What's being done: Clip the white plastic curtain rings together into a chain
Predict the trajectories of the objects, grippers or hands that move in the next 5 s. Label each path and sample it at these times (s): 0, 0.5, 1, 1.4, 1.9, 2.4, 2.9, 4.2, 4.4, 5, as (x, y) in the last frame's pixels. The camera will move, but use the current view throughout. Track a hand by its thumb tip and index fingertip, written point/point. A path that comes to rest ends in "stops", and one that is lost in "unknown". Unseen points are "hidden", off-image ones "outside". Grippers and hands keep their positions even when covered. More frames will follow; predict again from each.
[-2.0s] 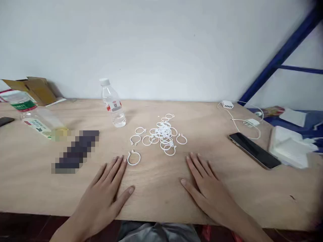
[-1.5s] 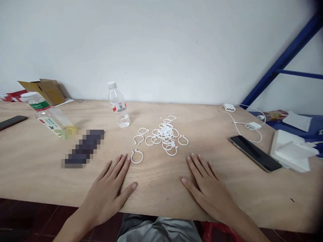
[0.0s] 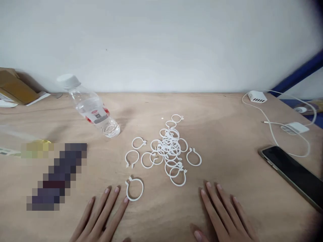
white plastic curtain ring: (135, 189) (135, 189) (136, 186) (147, 156) (150, 197) outside outside (153, 184) (153, 183) (158, 202)
white plastic curtain ring: hidden hidden hidden hidden (162, 153) (162, 153) (162, 153) (162, 153) (162, 153) (155, 164)
pile of white curtain rings: (169, 147) (169, 147) (169, 147) (165, 134) stops
left hand: (124, 230)/(127, 197) (124, 232)/(127, 198) (136, 203)/(130, 172) (154, 160)/(146, 137) (151, 209)/(148, 205) outside outside (156, 196)/(159, 177) (156, 194)/(159, 175) (159, 198)/(150, 161)
right hand: (197, 225)/(203, 192) (198, 230)/(199, 198) (177, 185)/(183, 157) (177, 149)/(183, 132) (176, 216)/(173, 195) outside/(149, 240) outside (165, 182)/(159, 179) (173, 161)/(168, 155) (168, 166)/(161, 166)

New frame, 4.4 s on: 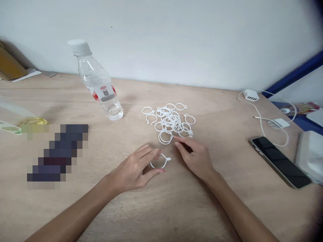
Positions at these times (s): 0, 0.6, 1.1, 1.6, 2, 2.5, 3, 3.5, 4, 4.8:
white plastic curtain ring: (158, 161) (162, 178) stops
white plastic curtain ring: (165, 138) (160, 146) (154, 154) (154, 156) (155, 156) (158, 158) stops
white plastic curtain ring: (167, 136) (167, 136) (167, 136) (167, 136) (167, 136) (166, 140) (160, 149) (158, 147) (156, 147) (154, 150)
left hand: (162, 170)/(165, 154) (165, 173)/(159, 139) (162, 166)/(163, 143) (160, 165)/(164, 146) (159, 165)/(165, 147) (161, 162)/(165, 146) (153, 150)/(156, 146) (157, 152)/(150, 154) (159, 156)/(157, 149) (159, 159)/(160, 141)
right hand: (177, 143)/(172, 138) (173, 147)/(166, 146) (166, 151)/(164, 149) (165, 155)/(160, 149) (167, 152)/(162, 148) (169, 145)/(164, 146) (163, 155)/(159, 161) (170, 143)/(164, 143) (166, 145)/(161, 145) (166, 150)/(160, 143)

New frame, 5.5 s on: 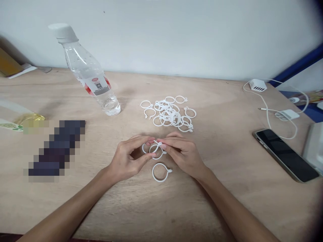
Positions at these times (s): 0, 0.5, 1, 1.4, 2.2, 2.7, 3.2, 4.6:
white plastic curtain ring: (150, 147) (150, 147) (151, 150) (154, 158) (154, 158) (155, 157) hidden (155, 158)
white plastic curtain ring: hidden hidden (186, 128) (184, 131) (186, 129) (192, 132) (154, 154) (148, 149)
left hand: (157, 155)/(157, 140) (157, 154)/(156, 141) (156, 156)/(162, 146) (158, 160)/(163, 151) (158, 158)/(164, 149) (157, 157)/(163, 148) (158, 155)/(160, 142) (155, 154)/(159, 144)
right hand: (162, 145)/(155, 142) (162, 145)/(154, 144) (183, 131)/(181, 131) (183, 132)/(182, 136) (180, 133)/(185, 136) (188, 130)/(185, 122) (156, 158)/(152, 147) (171, 139)/(167, 140)

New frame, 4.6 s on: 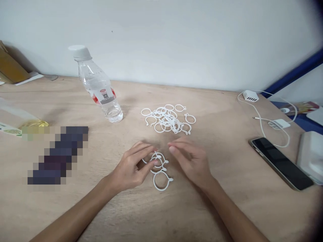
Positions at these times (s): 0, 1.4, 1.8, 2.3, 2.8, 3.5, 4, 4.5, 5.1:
white plastic curtain ring: (186, 128) (158, 151) (154, 155) (155, 155) hidden hidden hidden hidden hidden
white plastic curtain ring: hidden hidden hidden hidden (179, 131) (187, 128) (174, 145) (173, 139) (193, 130)
left hand: (157, 161)/(160, 151) (159, 164)/(160, 140) (158, 163)/(159, 148) (159, 163)/(161, 146) (159, 166)/(165, 148) (158, 164)/(163, 150) (159, 162)/(160, 142) (156, 158)/(160, 144) (154, 156)/(158, 145)
right hand: (172, 147)/(168, 148) (166, 155)/(163, 150) (163, 155)/(160, 152) (182, 139)/(178, 134) (184, 138)/(180, 136) (188, 134)/(186, 131) (174, 152)/(175, 151) (172, 146)/(171, 143) (192, 132)/(193, 131)

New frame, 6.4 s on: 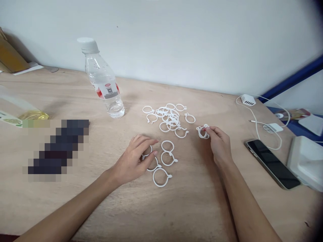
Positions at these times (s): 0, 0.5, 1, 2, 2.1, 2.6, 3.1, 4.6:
white plastic curtain ring: (203, 132) (202, 133) (201, 134) (208, 128) (200, 132) (163, 154) (154, 153) (161, 164)
left hand: (155, 152)/(159, 143) (155, 152)/(160, 143) (154, 151)/(159, 142) (155, 151)/(159, 142) (155, 151)/(158, 142) (164, 175)/(162, 143) (158, 164)/(162, 141) (161, 168)/(166, 151)
right hand: (204, 126)/(202, 130) (204, 128)/(201, 132) (200, 127)/(198, 134) (214, 124)/(208, 125) (206, 126)/(201, 127) (167, 149)/(165, 144) (165, 149)/(162, 146) (186, 134)/(184, 132)

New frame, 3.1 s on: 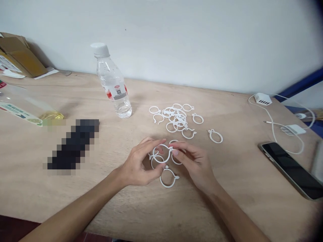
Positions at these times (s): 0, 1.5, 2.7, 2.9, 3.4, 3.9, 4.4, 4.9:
white plastic curtain ring: (161, 153) (169, 165) stops
white plastic curtain ring: (216, 136) (216, 136) (216, 136) (216, 136) (216, 136) (210, 138) (184, 154) (170, 154)
white plastic curtain ring: (188, 133) (186, 133) (161, 151) (161, 152) (161, 152) (160, 153) hidden hidden
left hand: (165, 164)/(170, 142) (169, 169)/(174, 152) (168, 162)/(168, 144) (166, 161)/(168, 146) (166, 161)/(169, 147) (168, 162)/(169, 147) (172, 177)/(174, 143) (175, 182)/(173, 144)
right hand: (173, 150)/(169, 147) (194, 135)/(191, 133) (172, 153)/(166, 148) (172, 153)/(166, 148) (180, 147)/(175, 144) (203, 134)/(204, 132) (186, 144)/(184, 143) (180, 148)/(179, 147)

